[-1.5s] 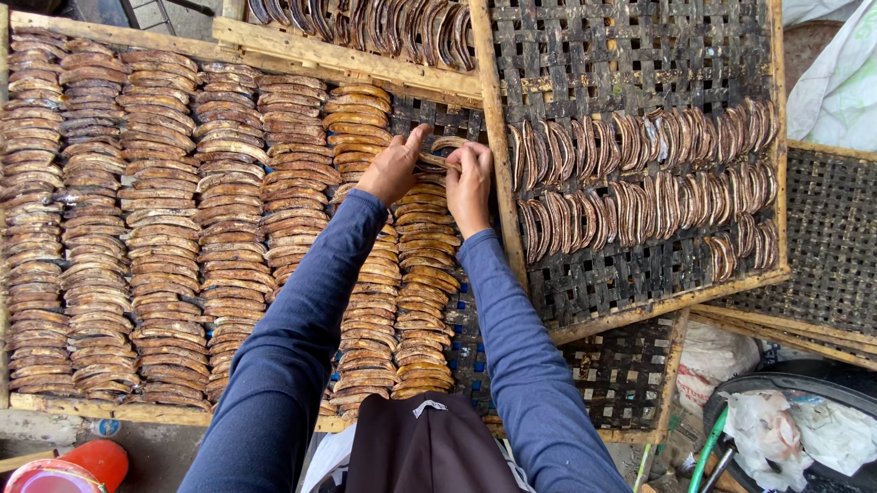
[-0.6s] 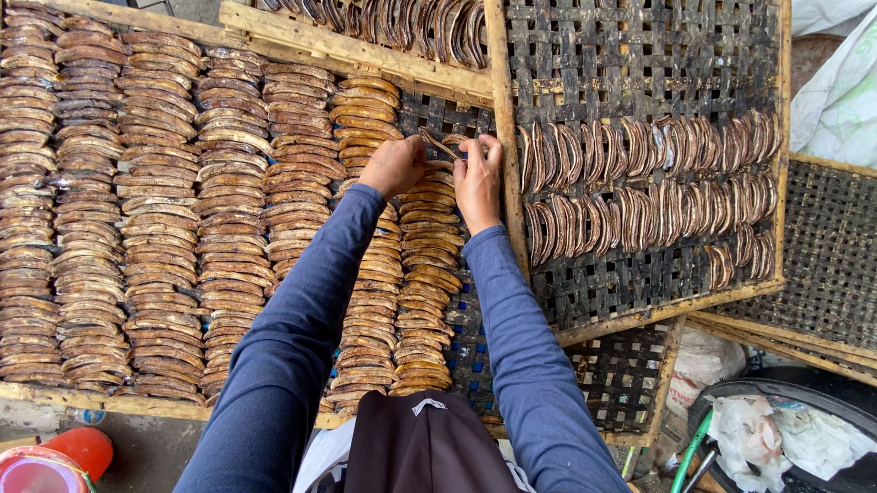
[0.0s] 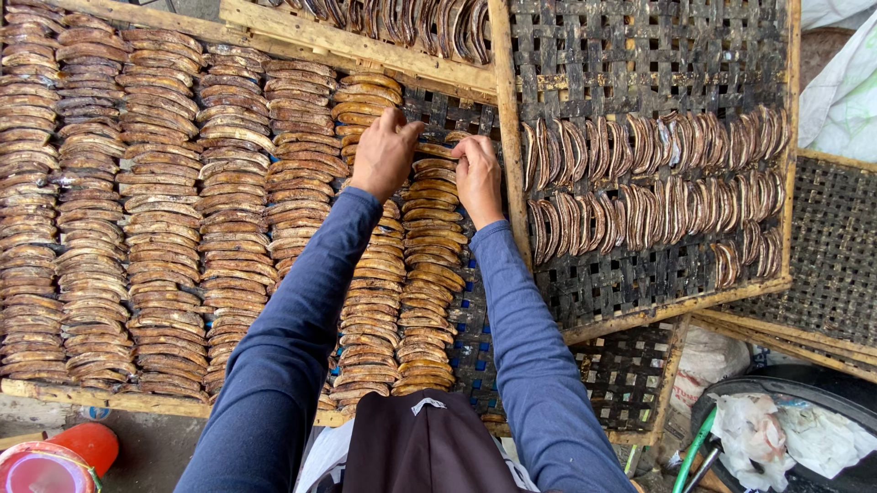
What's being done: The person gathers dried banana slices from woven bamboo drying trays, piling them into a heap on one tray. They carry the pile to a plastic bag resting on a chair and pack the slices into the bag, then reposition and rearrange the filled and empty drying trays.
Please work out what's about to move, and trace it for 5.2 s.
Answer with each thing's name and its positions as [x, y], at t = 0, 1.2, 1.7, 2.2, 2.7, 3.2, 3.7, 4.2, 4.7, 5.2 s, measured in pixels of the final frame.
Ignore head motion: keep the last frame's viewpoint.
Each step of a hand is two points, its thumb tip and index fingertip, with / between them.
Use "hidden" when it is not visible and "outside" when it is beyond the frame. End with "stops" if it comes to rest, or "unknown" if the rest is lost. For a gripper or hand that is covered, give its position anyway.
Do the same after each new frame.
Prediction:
curved dried banana slice: [724, 264] [724, 264] [724, 264] [713, 263] [708, 255] [721, 260] [433, 140] [439, 128] [439, 140] [439, 140]
left hand: [414, 141]/[418, 127] [410, 144]/[407, 135] [398, 162]/[408, 151] [325, 226]/[328, 220] [288, 292]/[289, 288] [373, 272]/[377, 263] [409, 129]/[416, 120] [417, 133]/[419, 128] [397, 150]/[407, 129] [271, 273]/[269, 264]
right hand: [463, 157]/[458, 155] [435, 142]/[428, 135] [459, 179]/[456, 152] [699, 255]/[728, 250] [688, 248]/[708, 247] [716, 256]/[719, 250] [449, 149]/[450, 140] [462, 136]/[459, 132] [459, 141]/[456, 133] [708, 286]/[719, 284]

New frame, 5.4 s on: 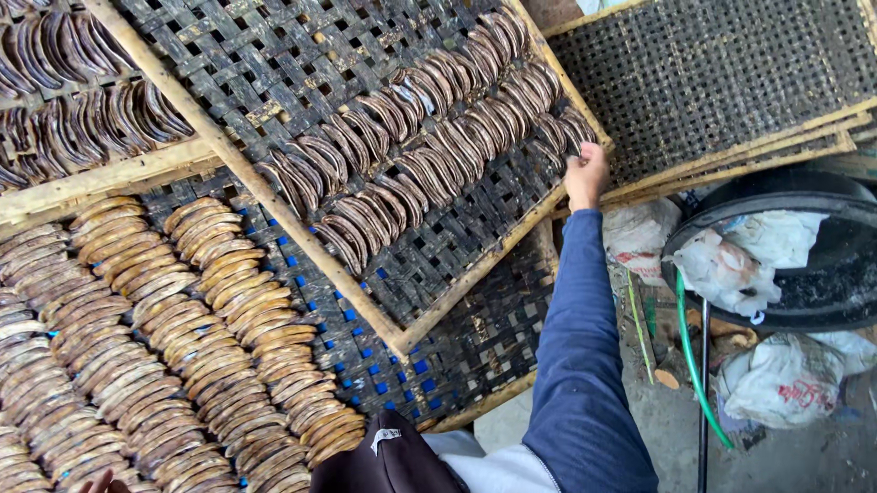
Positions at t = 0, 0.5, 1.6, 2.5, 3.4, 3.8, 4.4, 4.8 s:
handful of dried banana slices: [552, 133] [545, 123] [313, 300] [262, 360] [286, 345] [295, 311] [286, 323] [302, 331]
left hand: [341, 238]/[325, 215] [217, 355]/[198, 340] [312, 304]/[316, 293] [267, 354]/[281, 339] [286, 335]/[300, 323] [296, 288]/[311, 284] [318, 311]/[312, 305] [303, 323]/[311, 312]
right hand: [572, 142]/[583, 126] [534, 118]/[543, 111] [335, 287]/[328, 283] [337, 208]/[339, 186] [344, 203]/[339, 186] [334, 312]/[322, 308] [344, 341]/[332, 342] [416, 220]/[416, 207]

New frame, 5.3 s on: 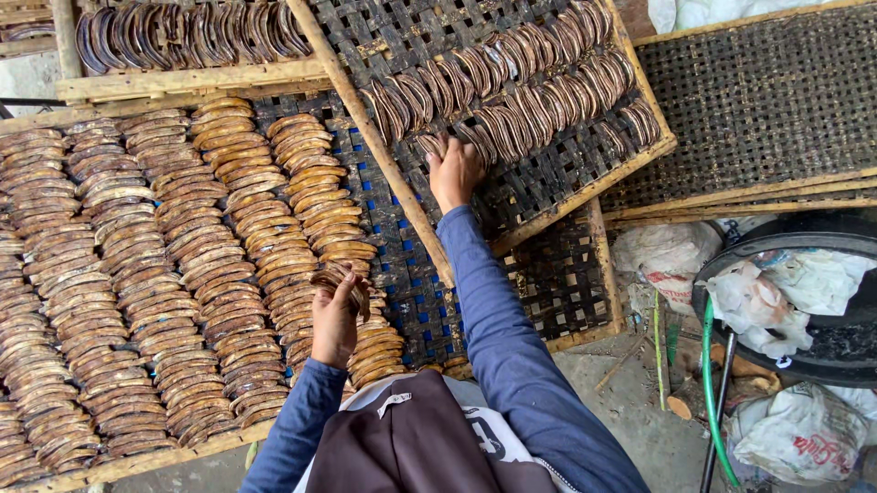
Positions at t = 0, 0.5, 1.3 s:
handful of dried banana slices: [344, 285] [359, 265] [343, 291]
left hand: [348, 277]/[348, 274] [369, 260]/[369, 254] [348, 283]/[346, 278]
right hand: [427, 154]/[450, 139] [448, 158]/[453, 150] [465, 136]/[496, 122]

